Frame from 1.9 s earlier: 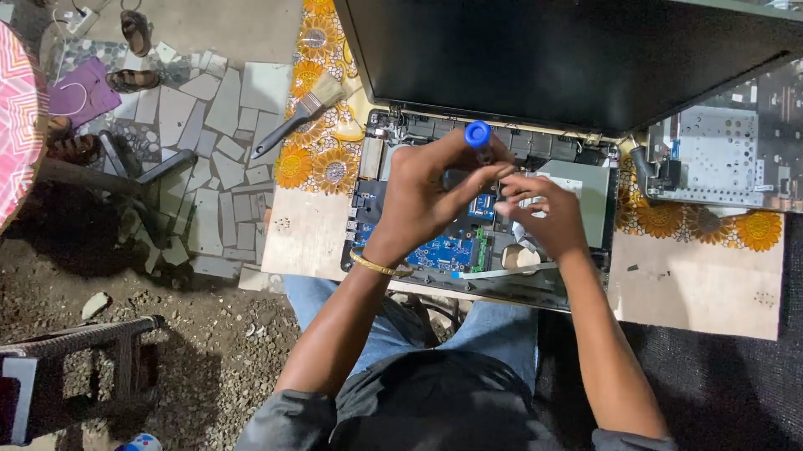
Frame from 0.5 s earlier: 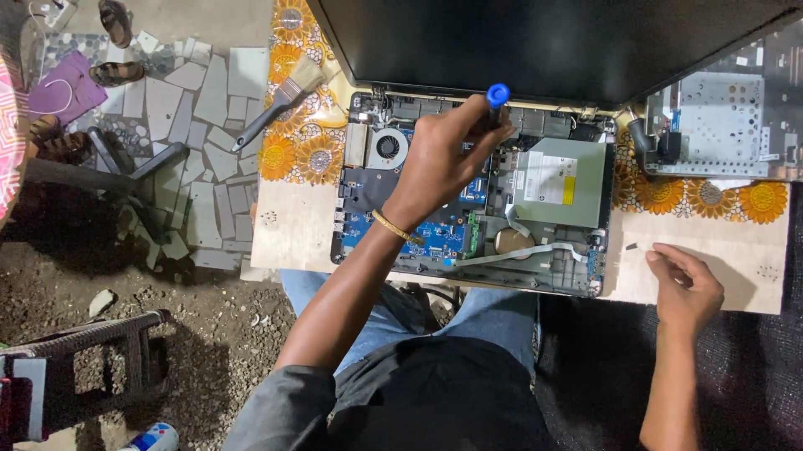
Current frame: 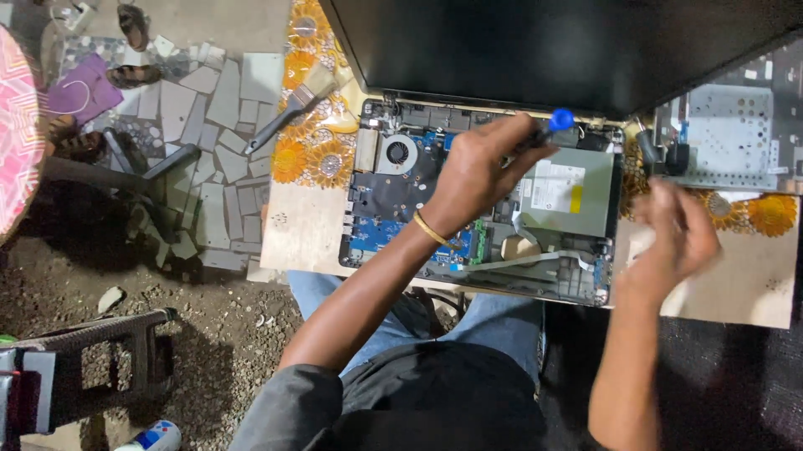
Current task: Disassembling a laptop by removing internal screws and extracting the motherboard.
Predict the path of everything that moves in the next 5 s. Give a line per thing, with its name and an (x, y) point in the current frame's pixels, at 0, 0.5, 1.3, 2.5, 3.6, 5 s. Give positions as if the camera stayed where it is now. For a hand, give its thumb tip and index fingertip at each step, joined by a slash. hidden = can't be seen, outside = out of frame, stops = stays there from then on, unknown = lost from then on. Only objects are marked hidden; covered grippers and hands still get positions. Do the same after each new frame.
screwdriver with black handle and blue cap: (547, 129) (539, 119) (542, 106) hidden hidden (589, 107)
left hand: (549, 150)/(528, 147) (538, 154)/(543, 136) (543, 139)/(557, 99) (522, 159)/(531, 146) (547, 150)/(556, 141) (568, 138)/(574, 106)
right hand: (659, 195)/(664, 183) (552, 98)/(522, 108) (556, 86)/(546, 90) (601, 136)/(616, 128) (573, 82)/(566, 129) (607, 99)/(618, 87)

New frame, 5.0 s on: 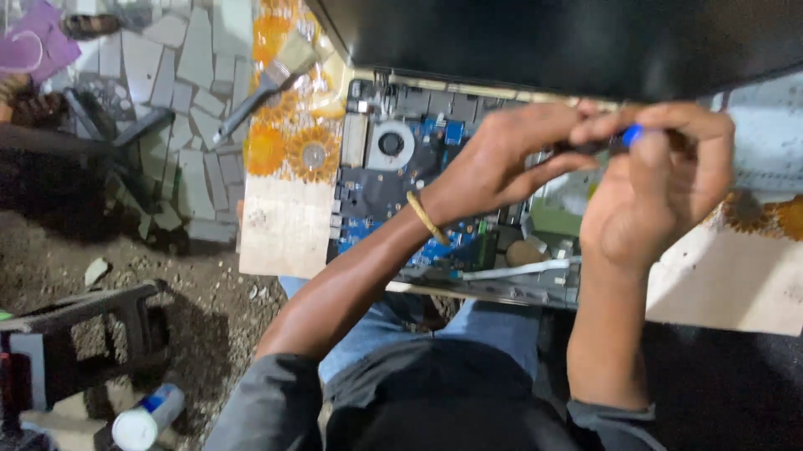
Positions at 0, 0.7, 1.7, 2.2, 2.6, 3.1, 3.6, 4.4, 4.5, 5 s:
screwdriver with black handle and blue cap: (615, 138) (607, 137) (607, 146) (578, 155) (580, 159) (583, 164) (600, 140) hidden hidden hidden
left hand: (584, 170)/(595, 131) (589, 173)/(600, 148) (565, 175)/(563, 158) (573, 171)/(563, 157) (555, 184)/(555, 175) (539, 182)/(544, 169) (570, 158)/(586, 110) (627, 142)/(605, 146) (639, 142)/(615, 145) (578, 147)/(567, 159)
right hand: (640, 134)/(656, 119) (648, 132)/(629, 104) (629, 112)/(658, 91) (631, 119)/(647, 100) (607, 138)/(599, 132) (584, 137)/(572, 121) (729, 142)/(605, 97) (654, 135)/(600, 108) (644, 141)/(594, 115) (614, 209)/(585, 191)

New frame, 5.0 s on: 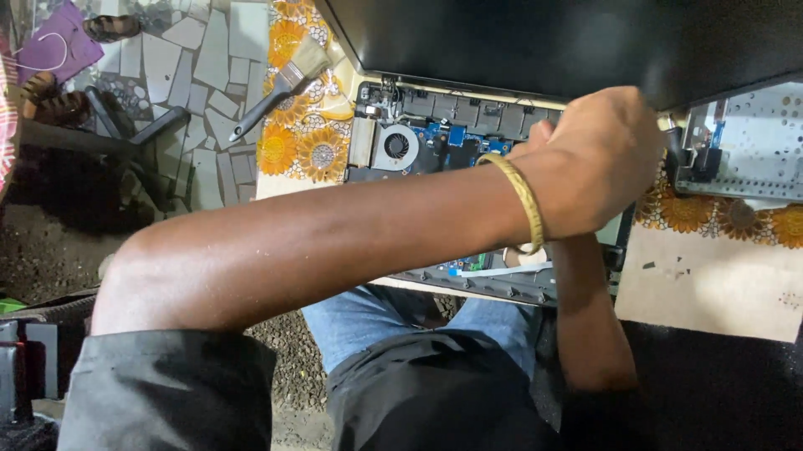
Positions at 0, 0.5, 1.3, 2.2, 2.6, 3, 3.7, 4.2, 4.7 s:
screwdriver with black handle and blue cap: hidden hidden hidden hidden hidden hidden (610, 156) (589, 158) (602, 138)
left hand: (583, 156)/(572, 167) (612, 147)/(584, 150) (634, 148)/(636, 146) (617, 152)/(616, 143) (639, 151)/(636, 153) (620, 150)/(623, 119) (604, 154)/(616, 120) (616, 162)/(575, 147) (571, 149)/(594, 115)
right hand: (618, 218)/(589, 200) (582, 207)/(563, 193) (589, 149)/(576, 140) (598, 134)/(596, 137) (575, 152)/(587, 149) (580, 139)/(577, 152) (579, 155)/(584, 156) (641, 187)/(586, 167) (590, 155)/(580, 141)

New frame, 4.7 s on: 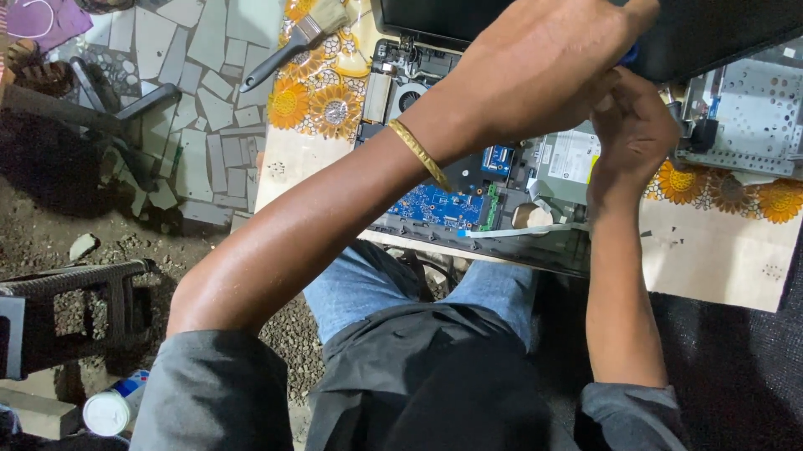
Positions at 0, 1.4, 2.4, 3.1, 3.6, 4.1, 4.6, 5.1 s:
screwdriver with black handle and blue cap: (624, 63) (243, 227) (310, 308) (284, 231) (295, 215) (312, 238) (361, 267) (332, 260)
left hand: (601, 64)/(629, 19) (216, 227)/(216, 220) (313, 326)/(315, 296) (307, 215)/(293, 223) (320, 200)/(305, 210) (334, 216)/(323, 228) (377, 276)/(367, 276) (340, 261)/(333, 264)
right hand: (605, 95)/(598, 79) (699, 258)/(707, 252) (725, 255)/(725, 256) (728, 255)/(726, 255) (729, 256)/(726, 259) (731, 258)/(722, 260) stops

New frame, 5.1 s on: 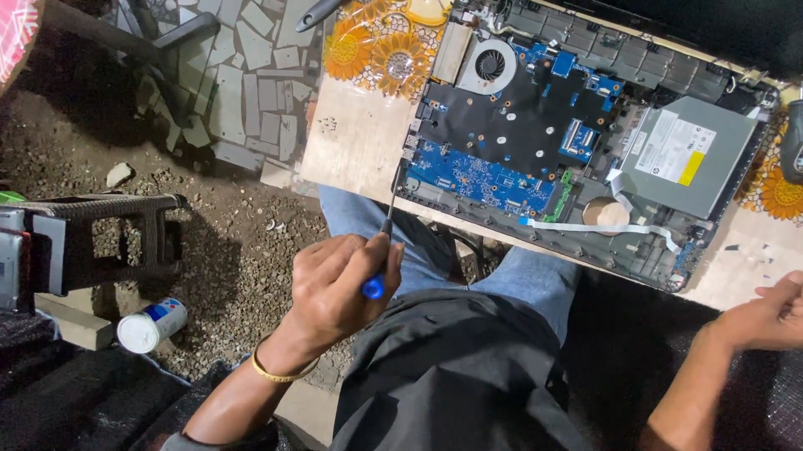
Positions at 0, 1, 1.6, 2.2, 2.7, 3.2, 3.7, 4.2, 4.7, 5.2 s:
screwdriver with black handle and blue cap: (384, 238) (389, 241) (385, 237) (310, 168) (334, 194) (396, 243) (385, 235) (326, 185) (360, 169) hidden
left hand: (392, 239)/(386, 243) (397, 247)/(393, 254) (392, 238)/(389, 250) (309, 149)/(308, 170) (346, 179)/(335, 205) (403, 249)/(400, 257) (390, 235)/(388, 241) (357, 171)/(343, 192) (396, 158)/(375, 168) (460, 175)/(404, 95)
right hand: (802, 276)/(785, 282) outside/(781, 284) outside/(783, 281) (801, 276)/(779, 280) (799, 276)/(783, 280) (800, 276)/(786, 277) (799, 277)/(780, 279) outside/(796, 281) (376, 192)/(373, 124) (331, 186)/(337, 176)

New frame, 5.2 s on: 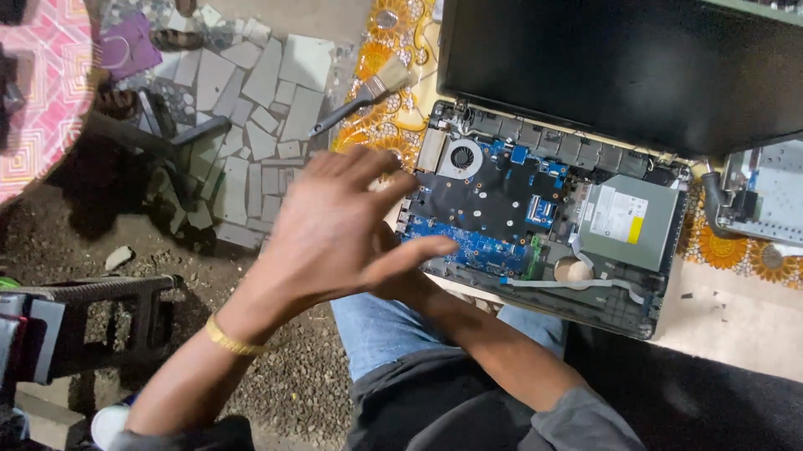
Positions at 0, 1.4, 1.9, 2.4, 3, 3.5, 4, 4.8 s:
left hand: (447, 251)/(403, 191) (386, 235)/(394, 215) (420, 215)/(396, 200) (394, 239)/(402, 210) (414, 210)/(395, 208) (418, 222)/(389, 212) (397, 235)/(389, 231) (399, 230)/(391, 223)
right hand: (338, 256)/(342, 247) (381, 251)/(367, 191) (394, 241)/(400, 201) (400, 241)/(403, 211) (414, 232)/(407, 197) (398, 235)/(400, 212) (399, 234)/(391, 216) (391, 232)/(391, 214)

